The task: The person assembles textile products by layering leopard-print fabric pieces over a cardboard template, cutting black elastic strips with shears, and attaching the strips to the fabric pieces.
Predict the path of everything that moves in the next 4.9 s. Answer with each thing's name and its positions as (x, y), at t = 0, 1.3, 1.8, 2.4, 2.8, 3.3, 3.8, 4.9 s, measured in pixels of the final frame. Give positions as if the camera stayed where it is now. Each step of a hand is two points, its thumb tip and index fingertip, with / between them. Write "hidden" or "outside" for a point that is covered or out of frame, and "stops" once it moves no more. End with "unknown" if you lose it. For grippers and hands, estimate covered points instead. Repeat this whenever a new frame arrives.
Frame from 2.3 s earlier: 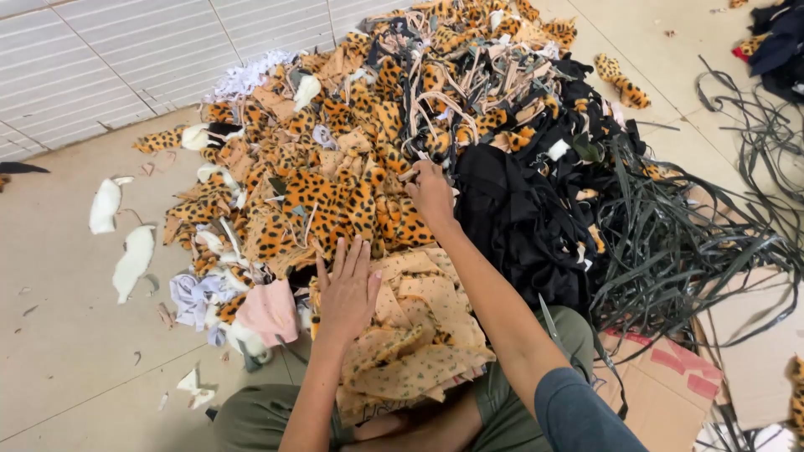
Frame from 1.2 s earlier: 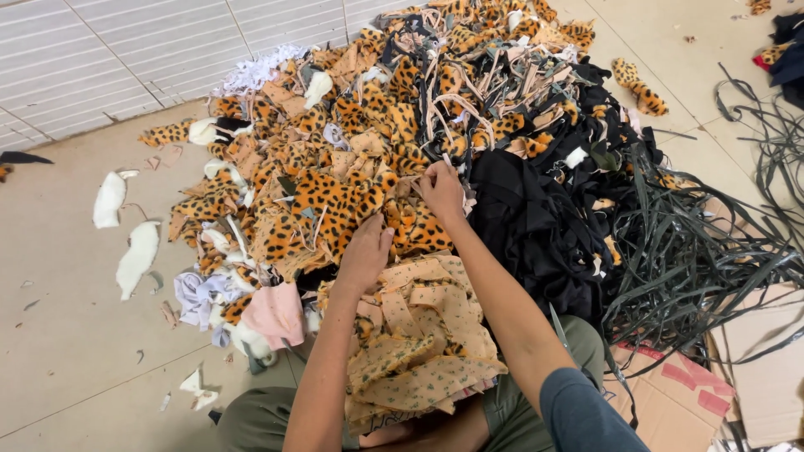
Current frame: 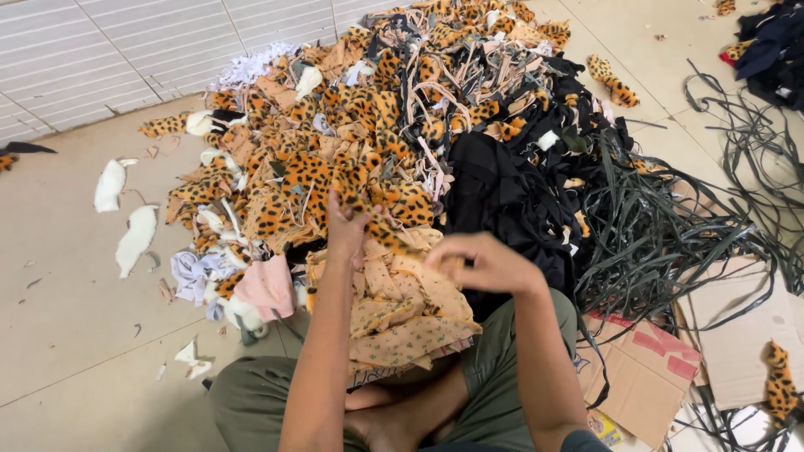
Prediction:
narrow leopard-print fabric strip: (381, 231) (378, 266) (369, 269) (369, 278) (370, 275) (378, 280) (384, 272) (383, 252)
left hand: (368, 214)/(333, 187) (321, 287)/(317, 283) (307, 272)/(296, 264) (296, 287)/(304, 274) (304, 285)/(296, 262) (301, 286)/(303, 267) (327, 278)/(318, 280) (358, 266)/(343, 239)
right hand: (444, 273)/(427, 266) (429, 248)/(428, 241) (428, 251)/(427, 242) (428, 255)/(427, 248) (430, 256)/(428, 248) (431, 256)/(431, 246) (436, 247)/(435, 241) (389, 257)/(383, 233)

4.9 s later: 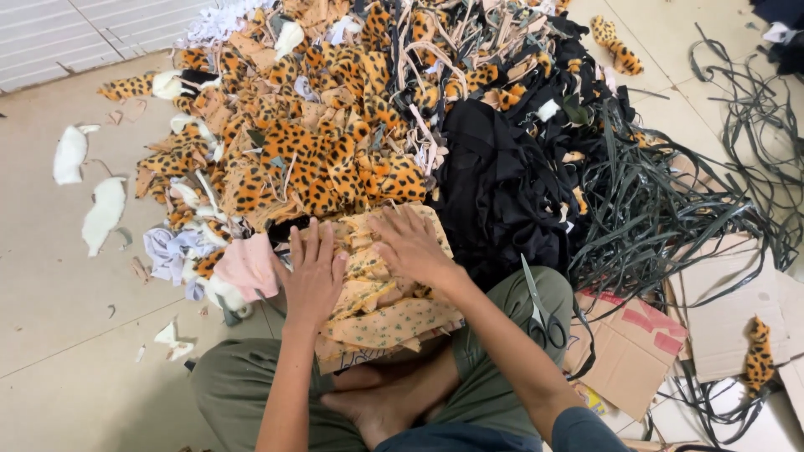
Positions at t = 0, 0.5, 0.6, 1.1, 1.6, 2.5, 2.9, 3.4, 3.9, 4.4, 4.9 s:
small leopard-print fabric scrap: hidden (370, 161) (364, 152) (358, 186) (411, 281) (363, 308) stops
left hand: (343, 253)/(327, 224) (345, 187)/(343, 183) (343, 176)/(357, 178) (360, 192)/(355, 171) (388, 270)/(397, 271) (383, 296)/(345, 246) (347, 272)/(315, 243) (309, 274)/(302, 267) (342, 264)/(337, 231) (369, 273)/(351, 242) (366, 271)/(347, 241)
right hand: (377, 244)/(370, 217) (374, 159)/(380, 157) (375, 142)/(382, 148) (394, 187)/(397, 172) (428, 262)/(414, 262) (376, 276)/(371, 239) (370, 275)/(365, 242) (367, 274)/(363, 240) (365, 274)/(360, 241) (365, 274)/(358, 242) (370, 264)/(358, 240)

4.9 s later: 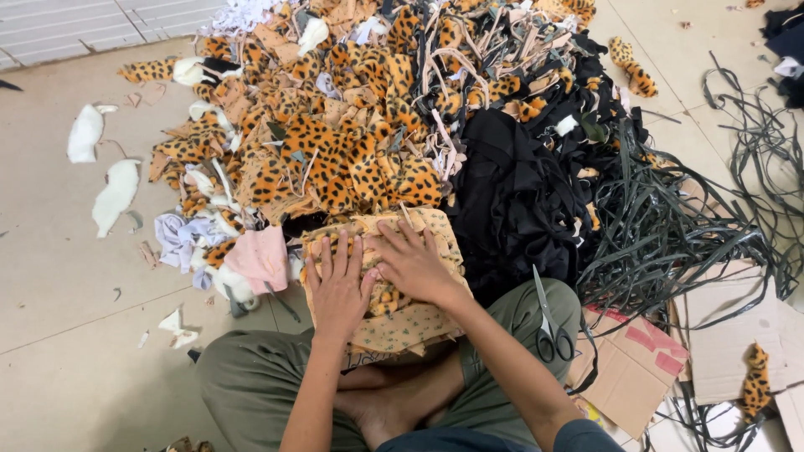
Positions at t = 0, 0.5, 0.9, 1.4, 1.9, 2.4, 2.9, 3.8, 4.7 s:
medium leopard-print fabric piece: (400, 181) (393, 183) (408, 191) (408, 237) (384, 277) (347, 270) (341, 249) (349, 253) (349, 253)
large leopard-print fabric piece: (322, 149) (322, 149) (322, 149) (322, 149) (322, 149) (322, 149) (322, 149) (321, 158) (357, 199)
left hand: (376, 270)/(359, 239) (364, 217)/(361, 201) (348, 201)/(347, 182) (383, 245)/(375, 238) (360, 272)/(348, 208) (320, 251)/(307, 234) (307, 236)/(286, 222) (326, 204)/(314, 196) (303, 196)/(312, 186)
right hand: (380, 264)/(369, 239) (418, 178)/(427, 172) (415, 170)/(403, 158) (422, 199)/(409, 191) (401, 239)/(392, 219) (370, 232)/(368, 221) (364, 214)/(365, 202) (330, 164)/(349, 165) (415, 202)/(410, 185)

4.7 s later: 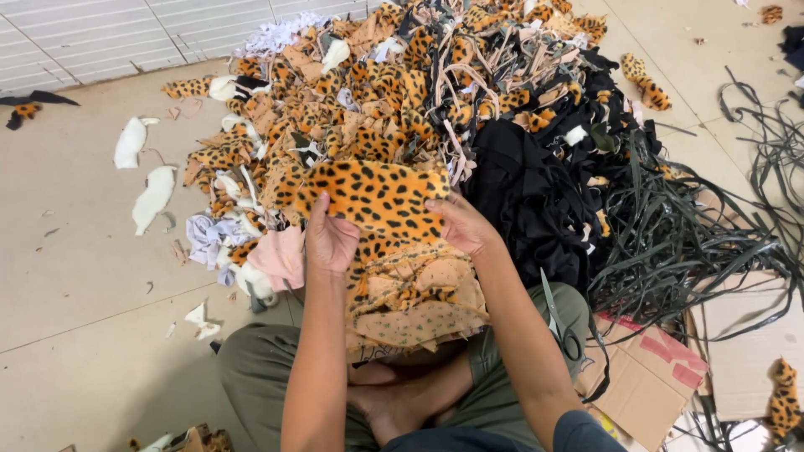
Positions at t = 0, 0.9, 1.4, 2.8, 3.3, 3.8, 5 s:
large leopard-print fabric piece: (374, 201) (406, 315) (408, 312) (407, 307) (428, 302) (410, 309) (406, 307)
left hand: (325, 198)/(333, 189) (347, 328)/(323, 296) (336, 321)/(312, 304) (334, 320)/(313, 305) (450, 321)/(441, 292) (467, 306)/(469, 311) (481, 329)/(475, 314)
right hand: (429, 206)/(426, 190) (463, 295)/(469, 279) (474, 302)/(479, 279) (463, 271)/(469, 271) (479, 297)/(494, 299) (486, 313)/(478, 279) (509, 311)/(490, 291)

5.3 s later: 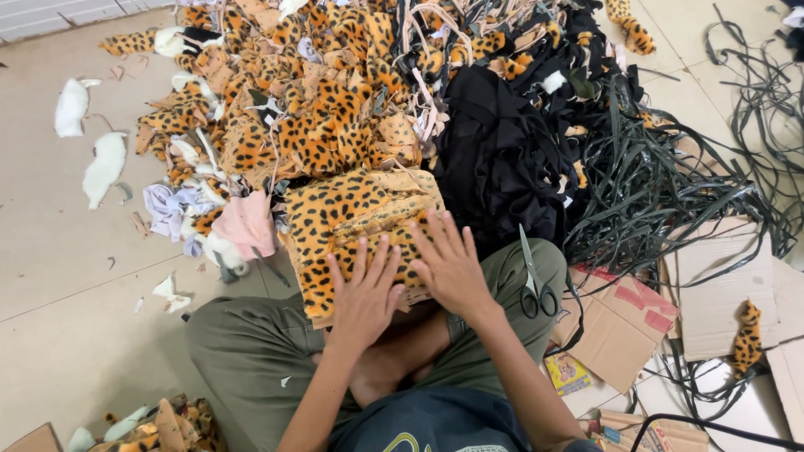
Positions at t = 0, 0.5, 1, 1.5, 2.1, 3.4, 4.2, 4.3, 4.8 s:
elongated leopard-print fabric piece: (397, 138) (397, 138) (393, 132) (384, 179) (388, 213) (372, 226) (365, 228) stops
short leopard-print fabric piece: hidden hidden hidden hidden hidden (390, 171) (425, 94) (416, 107) (404, 181)
left hand: (405, 284)/(400, 246) (393, 270)/(381, 229) (374, 207)/(361, 178) (346, 142)/(385, 145) (373, 215)/(393, 184) (315, 249)/(296, 238) (384, 210)/(368, 188) (373, 178)/(379, 170) (382, 172)/(370, 146)
right hand: (413, 262)/(414, 226) (412, 250)/(411, 216) (404, 131)/(405, 118) (378, 206)/(372, 200) (423, 197)/(412, 180) (441, 219)/(450, 195) (434, 99)/(434, 98) (425, 109)/(424, 107) (430, 185)/(425, 180)

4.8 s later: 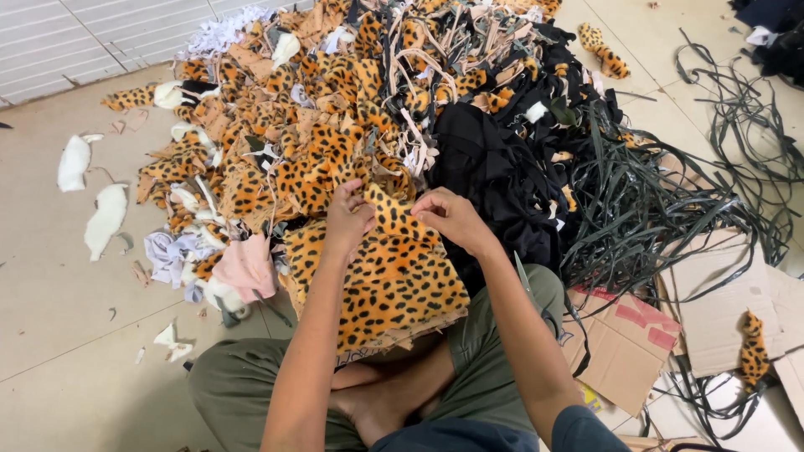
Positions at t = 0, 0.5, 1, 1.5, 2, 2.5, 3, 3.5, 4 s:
cardboard sheet with red tape: (622, 348) (622, 348) (622, 348) (622, 348) (622, 348) (622, 348) (622, 348) (622, 348) (597, 294)
left hand: (373, 207)/(361, 184) (377, 212)/(379, 211) (400, 235)/(387, 213) (408, 241)/(392, 221) (347, 216)/(334, 201) (345, 267)/(332, 239) (345, 261)/(329, 234) (528, 278)/(525, 249) (604, 304)/(579, 293)
right hand: (420, 216)/(415, 212) (423, 210)/(417, 204) (414, 223)/(406, 221) (368, 197)/(366, 179) (377, 183)/(368, 155) (363, 275)/(360, 237) (366, 272)/(364, 235) (524, 248)/(524, 224) (630, 309)/(646, 307)

